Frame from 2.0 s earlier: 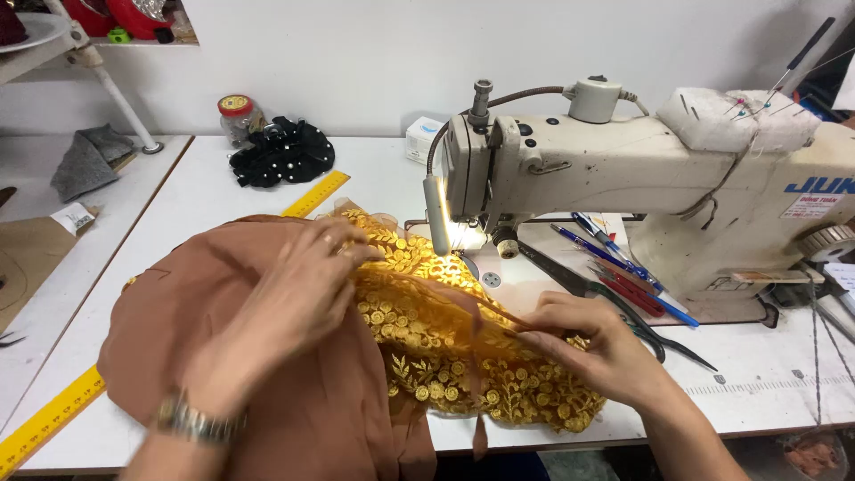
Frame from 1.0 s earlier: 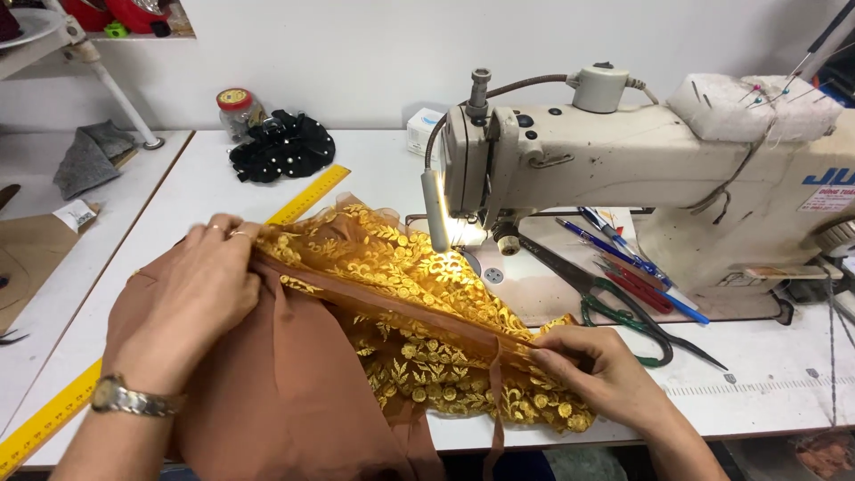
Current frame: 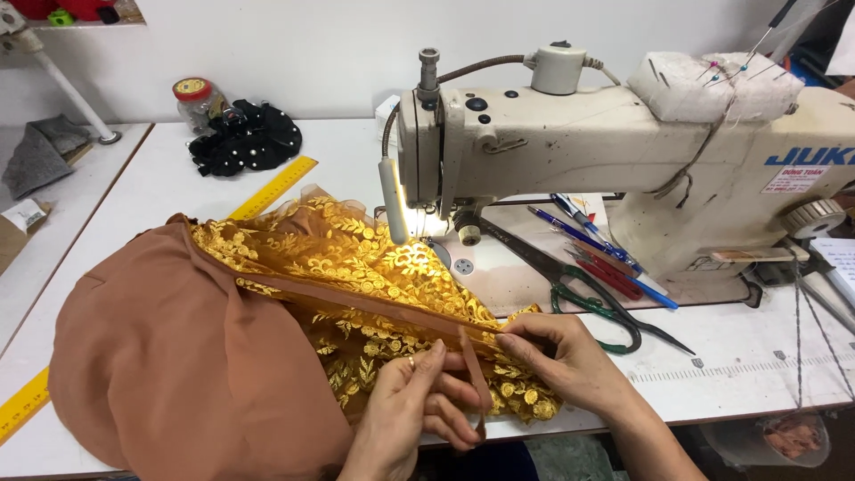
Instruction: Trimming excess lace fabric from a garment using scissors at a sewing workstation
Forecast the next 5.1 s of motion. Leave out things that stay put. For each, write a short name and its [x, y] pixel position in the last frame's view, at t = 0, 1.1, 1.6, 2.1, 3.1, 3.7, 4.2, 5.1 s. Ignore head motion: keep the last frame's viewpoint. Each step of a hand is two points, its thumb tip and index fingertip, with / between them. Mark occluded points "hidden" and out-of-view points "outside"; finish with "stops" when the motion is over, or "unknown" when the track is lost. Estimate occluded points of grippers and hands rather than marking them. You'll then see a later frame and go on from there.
left hand: [445, 342]/[476, 371] [459, 348]/[458, 360] [453, 325]/[444, 352] [444, 322]/[440, 346] [456, 348]/[453, 327] [451, 347]/[454, 326] [464, 337]/[467, 324] [461, 346]/[461, 302]
right hand: [501, 339]/[497, 353] [501, 330]/[495, 325] [462, 344]/[461, 322] [449, 333]/[454, 326] [489, 332]/[493, 342] [491, 334]/[491, 346] [496, 374]/[490, 369] [508, 364]/[522, 378]

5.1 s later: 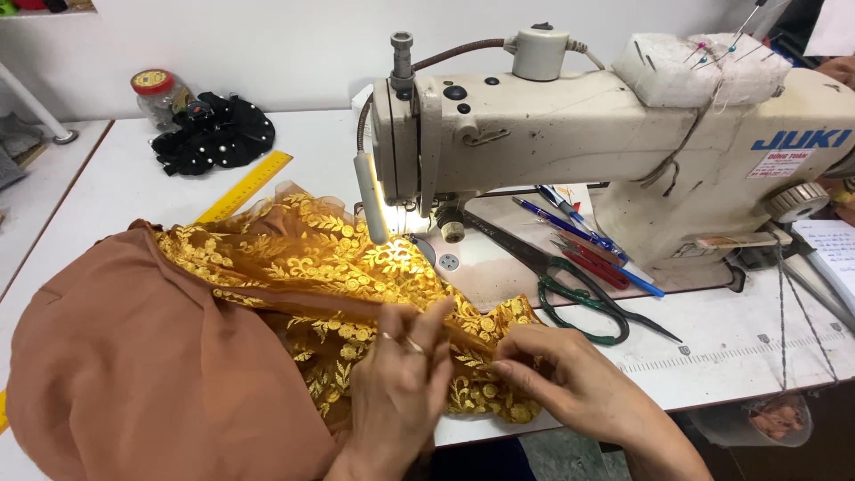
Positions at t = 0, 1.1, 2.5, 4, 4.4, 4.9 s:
left hand: [446, 348]/[444, 302] [444, 308]/[460, 299] [476, 369]/[480, 343] [449, 346]/[451, 356] [452, 351]/[456, 345] [448, 325]/[448, 335]
right hand: [494, 366]/[508, 379] [587, 246]/[604, 267] [573, 264]/[583, 250] [448, 332]/[483, 352] [455, 328]/[488, 351] [462, 330]/[486, 351]

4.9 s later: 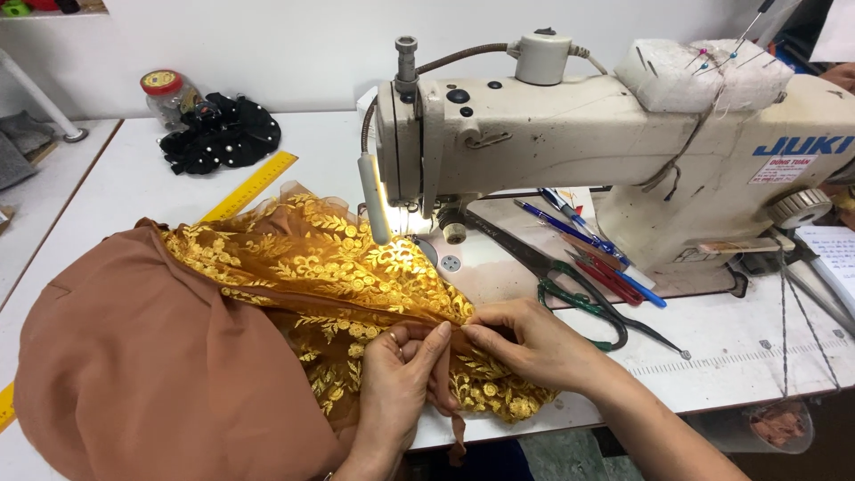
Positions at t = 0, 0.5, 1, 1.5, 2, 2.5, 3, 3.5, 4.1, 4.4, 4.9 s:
large green-handled scissors: [542, 269] [546, 269] [556, 267] [650, 351] [642, 391] [635, 391] [605, 380] [595, 381] stops
left hand: [449, 326]/[449, 336] [439, 325]/[440, 351] [443, 331]/[430, 345] [442, 339]/[429, 309] [446, 330]/[432, 298] [449, 329]/[432, 297] [454, 325]/[431, 288] [456, 323]/[428, 286] stops
right hand: [463, 331]/[486, 352] [589, 312]/[560, 271] [575, 309]/[560, 256] [646, 376]/[663, 371] [671, 429]/[672, 439] [655, 427]/[659, 435] [620, 406]/[598, 406] [604, 406]/[613, 431] [604, 401]/[623, 428] [608, 408]/[611, 433] [602, 412]/[615, 430]

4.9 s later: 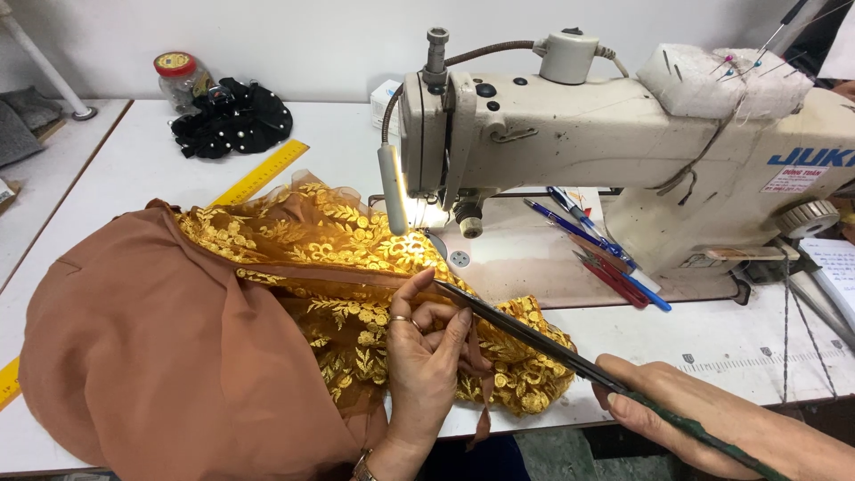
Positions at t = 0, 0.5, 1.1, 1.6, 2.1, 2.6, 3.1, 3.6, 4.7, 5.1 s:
large green-handled scissors: [597, 374] [593, 364] [582, 345] [582, 345] [575, 336] [555, 322] [553, 320] [539, 318] [526, 311] [542, 320]
left hand: [466, 313]/[435, 274] [464, 318]/[415, 267] [462, 319]/[403, 264] [464, 321]/[404, 268] [460, 329]/[374, 272] [458, 330]/[370, 275] [458, 331]/[394, 283] [462, 334]/[427, 310] [467, 335]/[434, 315] [467, 333]/[434, 315]
right hand: [608, 403]/[619, 422] [615, 378]/[602, 413] [611, 365]/[575, 373] [606, 360]/[598, 391] [596, 348]/[595, 381] [587, 341]/[531, 314] [581, 340]/[530, 317] [565, 335]/[515, 312] [552, 319]/[493, 326] [565, 326]/[534, 352]

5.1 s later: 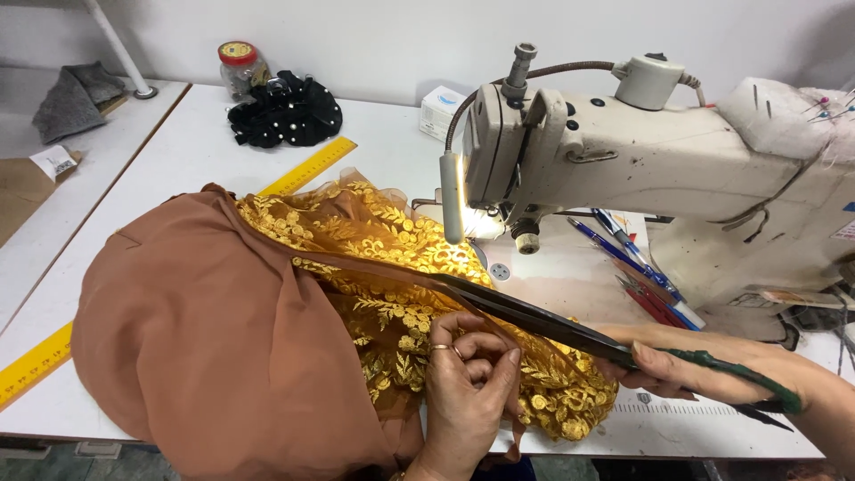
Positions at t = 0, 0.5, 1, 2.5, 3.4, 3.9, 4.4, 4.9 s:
large green-handled scissors: [607, 349] [601, 345] [600, 344] [639, 323] [631, 306] stops
left hand: [516, 351]/[483, 328] [518, 354]/[485, 331] [519, 356]/[486, 331] [504, 351]/[481, 337] [495, 368]/[475, 348] [477, 360]/[468, 370] [476, 351]/[469, 351] [484, 352]/[486, 379]
right hand: [631, 358]/[586, 379] [622, 359]/[563, 350] [626, 361]/[575, 373] [626, 361]/[637, 316] [549, 382]/[542, 335] [513, 355]/[504, 356] [513, 348]/[511, 359] [522, 325]/[521, 335]

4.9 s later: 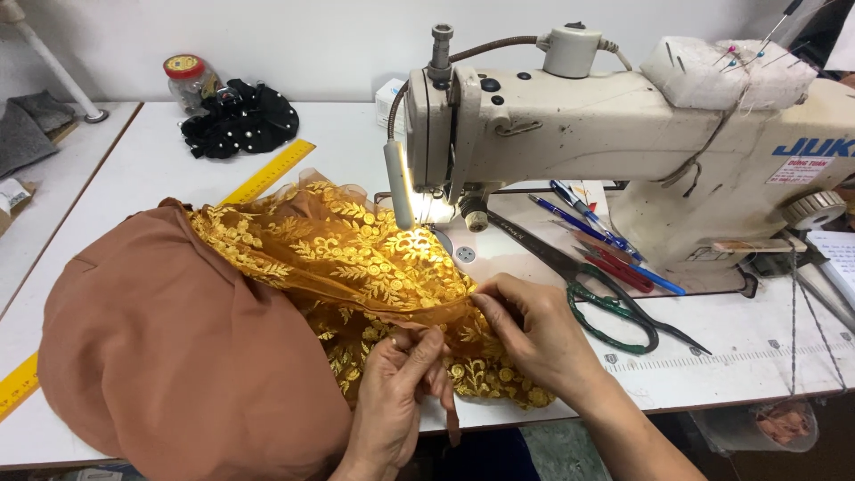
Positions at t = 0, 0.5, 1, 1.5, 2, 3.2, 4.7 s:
left hand: [441, 332]/[446, 358] [421, 317]/[425, 320] [398, 286]/[398, 299] [389, 306]/[386, 315] [393, 309]/[397, 322] [253, 290]/[257, 253] [461, 342]/[435, 319]
right hand: [473, 302]/[475, 312] [458, 308]/[460, 312] [470, 298]/[472, 305] [456, 308]/[458, 314] [462, 312]/[471, 320] [497, 285]/[489, 278] [517, 353]/[518, 357]

